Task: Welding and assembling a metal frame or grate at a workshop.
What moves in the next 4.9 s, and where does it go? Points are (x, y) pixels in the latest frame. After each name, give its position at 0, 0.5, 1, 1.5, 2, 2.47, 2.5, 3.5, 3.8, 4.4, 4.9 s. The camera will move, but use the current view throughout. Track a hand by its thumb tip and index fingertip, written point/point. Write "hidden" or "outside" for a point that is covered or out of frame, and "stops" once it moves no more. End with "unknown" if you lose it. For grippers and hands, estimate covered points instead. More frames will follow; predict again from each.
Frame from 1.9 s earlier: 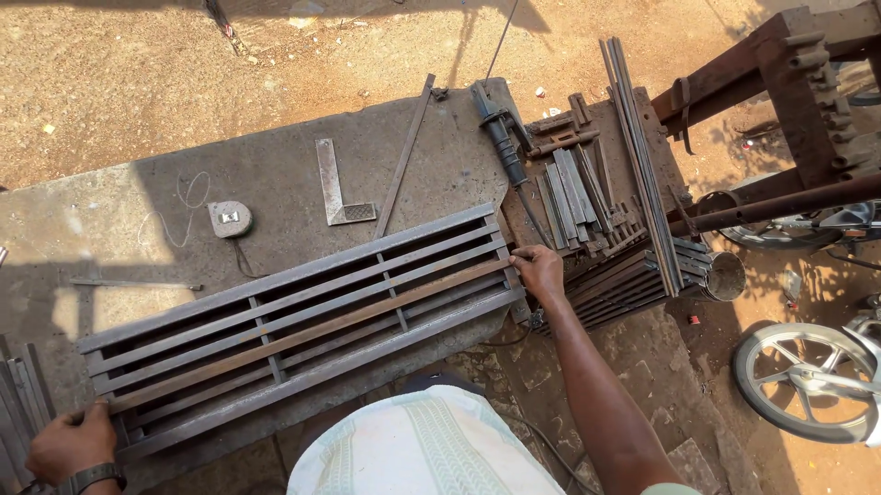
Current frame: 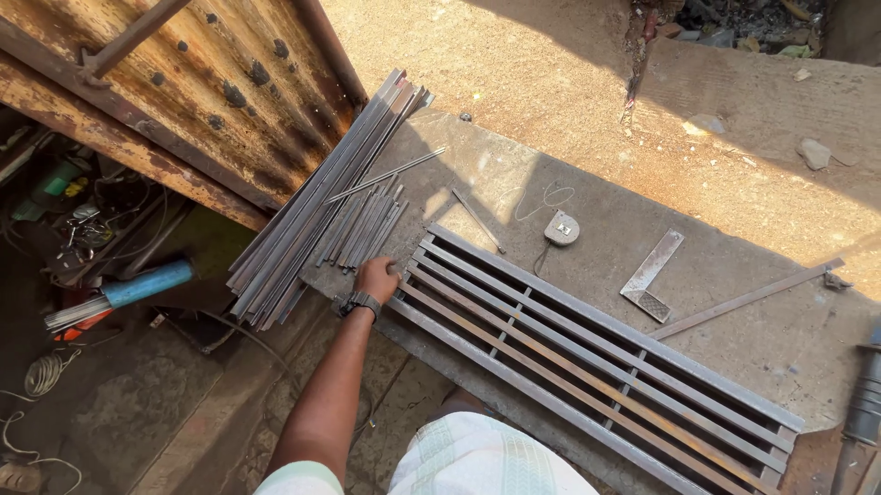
silver and green tape measure: (562, 230) (562, 230) (562, 230) (545, 241) (602, 254) outside outside outside outside outside outside
long rusty brown steel bar: (573, 388) (561, 383) (521, 370) (533, 364) stops
left hand: (400, 276)/(395, 266) (389, 265)/(395, 258) (371, 262)/(381, 255) (558, 259)/(552, 214) (613, 279)/(598, 236) outside outside (673, 460)/(681, 452) (669, 457)/(674, 449) (684, 449)/(694, 438) (673, 439)/(672, 427)
right hand: (785, 471)/(790, 473) (750, 469)/(767, 474) (717, 476)/(738, 481) (653, 454)/(685, 446) (610, 478)/(649, 456) outside outside outside outside outside outside

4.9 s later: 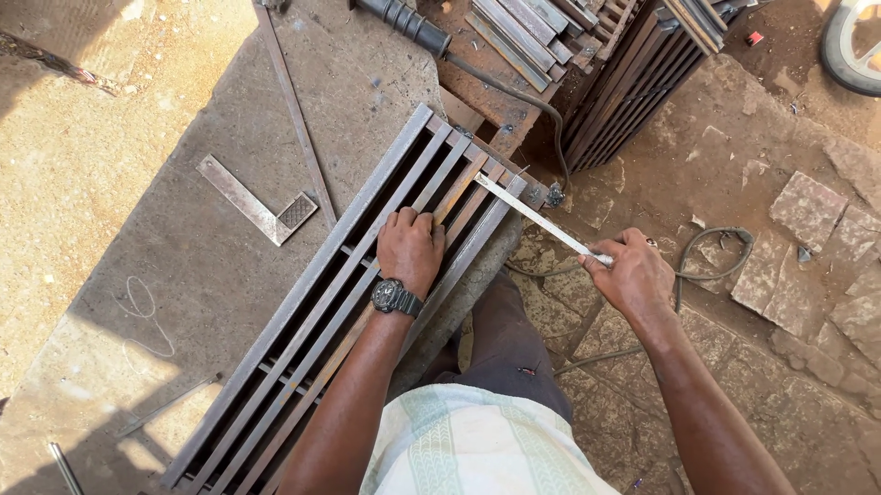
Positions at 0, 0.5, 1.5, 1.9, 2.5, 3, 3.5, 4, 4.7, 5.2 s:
silver and green tape measure: (604, 258) (602, 258) (590, 246) (589, 246) (592, 246) (576, 230) (573, 229) (581, 228) (557, 215) (558, 215)
left hand: (439, 229)/(429, 225) (439, 227)/(429, 222) (425, 216)/(416, 205) (423, 212)/(415, 205) (423, 211)/(415, 205) (422, 210)/(414, 206) (421, 211)/(414, 205) (408, 199)/(397, 195) stops
right hand: (580, 265)/(594, 254) (577, 263)/(592, 254) (566, 252)/(580, 243) (565, 252)/(581, 242) (567, 252)/(582, 241) (552, 236)/(566, 227) (550, 233)/(562, 227) (554, 235)/(568, 224) (535, 221)/(549, 215) (536, 220)/(549, 214)

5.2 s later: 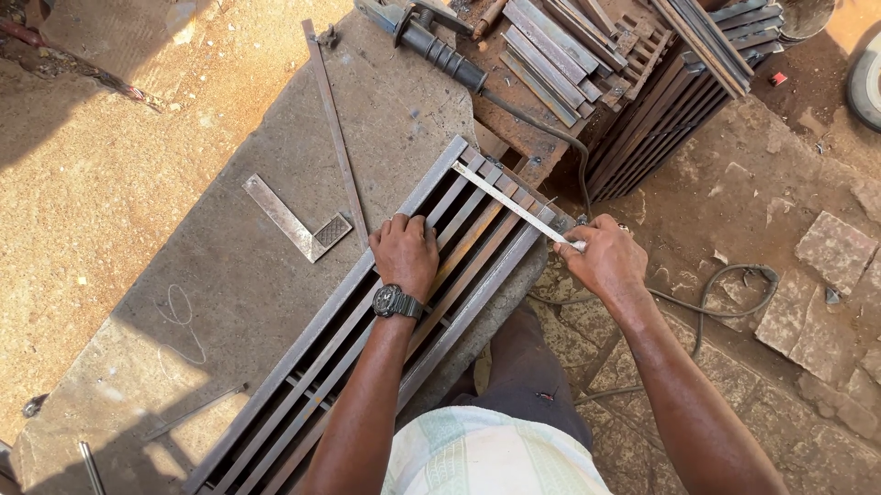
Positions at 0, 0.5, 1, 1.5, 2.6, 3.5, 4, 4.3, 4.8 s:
silver and green tape measure: (578, 245) (578, 244) (588, 235) (417, 120) (391, 122) stops
black and blue welding electrode holder: (420, 37) (420, 37) (420, 37) (420, 37) (594, 98) (694, 176) (684, 175) stops
left hand: (431, 231)/(422, 225) (429, 231)/(421, 225) (428, 230)/(422, 228) (431, 231)/(429, 230) (477, 212)/(424, 197) (475, 217)/(421, 205) stops
right hand: (557, 249)/(570, 244) (555, 249)/(568, 244) (561, 239)/(572, 221) (409, 118)/(409, 102) (605, 122)/(609, 75) (658, 227)/(648, 195) (649, 234)/(635, 196) stops

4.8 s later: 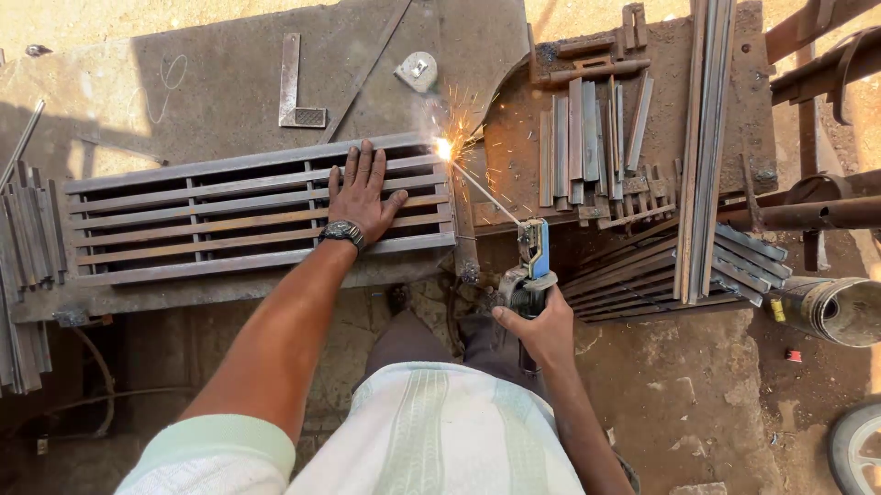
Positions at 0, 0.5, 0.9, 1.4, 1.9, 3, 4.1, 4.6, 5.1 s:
black and blue welding electrode holder: (531, 276) (535, 276) (548, 274) (541, 289) (542, 287) (554, 302) (545, 302) (548, 300) (556, 316)
right hand: (498, 309)/(526, 277) (502, 306)/(527, 278) (520, 299)/(535, 272) (510, 321)/(533, 293) (511, 321)/(533, 289) (523, 337)/(545, 304) (516, 341)/(536, 306) (520, 338)/(536, 303) (525, 354)/(547, 320)

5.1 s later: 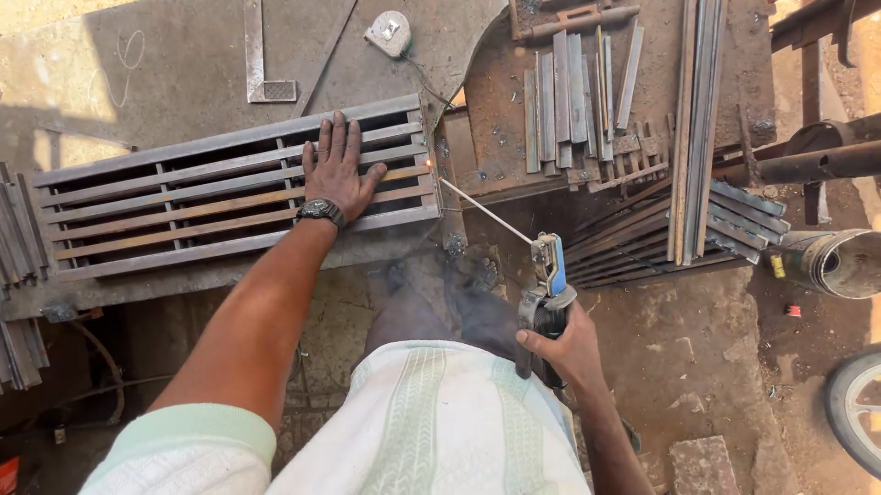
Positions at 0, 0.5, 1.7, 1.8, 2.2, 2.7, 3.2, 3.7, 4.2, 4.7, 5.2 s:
silver and green tape measure: (388, 33) (388, 33) (388, 33) (388, 33) (380, 12) (211, 205) (66, 459) (56, 394) (38, 276) (100, 314) (88, 314)
black and blue welding electrode holder: (548, 293) (537, 294) (575, 292) (590, 308) (603, 336) (603, 251) (229, 15) (299, 72) (300, 56) stops
left hand: (385, 166)/(353, 121) (384, 168)/(354, 122) (378, 165)/(347, 119) (376, 158)/(347, 113) (415, 38)/outside (304, 210)/(289, 151) (117, 419)/(131, 407) (133, 364)/(136, 349) (126, 266)/(146, 272) (94, 179)/(85, 174) (162, 164)/(150, 161)
right hand: (519, 333)/(542, 297) (510, 335)/(530, 295) (542, 318)/(563, 288) (548, 321)/(563, 305) (577, 337)/(598, 317) (543, 263)/(552, 240) (147, 94)/(158, 50) (213, 128)/(212, 79) (111, 291)/(103, 261) (145, 316)/(163, 297) (134, 299)/(147, 291)

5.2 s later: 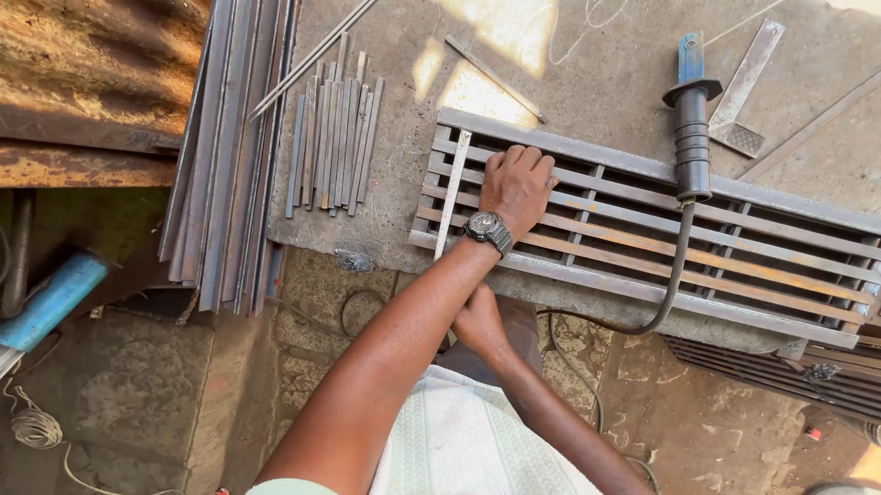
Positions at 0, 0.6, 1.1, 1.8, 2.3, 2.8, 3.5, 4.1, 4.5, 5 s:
left hand: (556, 181)/(549, 172) (557, 179)/(552, 170) (539, 193)/(549, 179) (544, 203)/(540, 181) (539, 204)/(537, 190) stops
right hand: (441, 297)/(443, 286) (436, 303)/(441, 295) (437, 324)/(440, 308) (440, 325)/(443, 322) (441, 303)/(447, 292) (436, 304)/(449, 289) (438, 323)/(442, 315) (435, 322)/(438, 316) (435, 329)/(437, 319) (434, 346)/(435, 328)

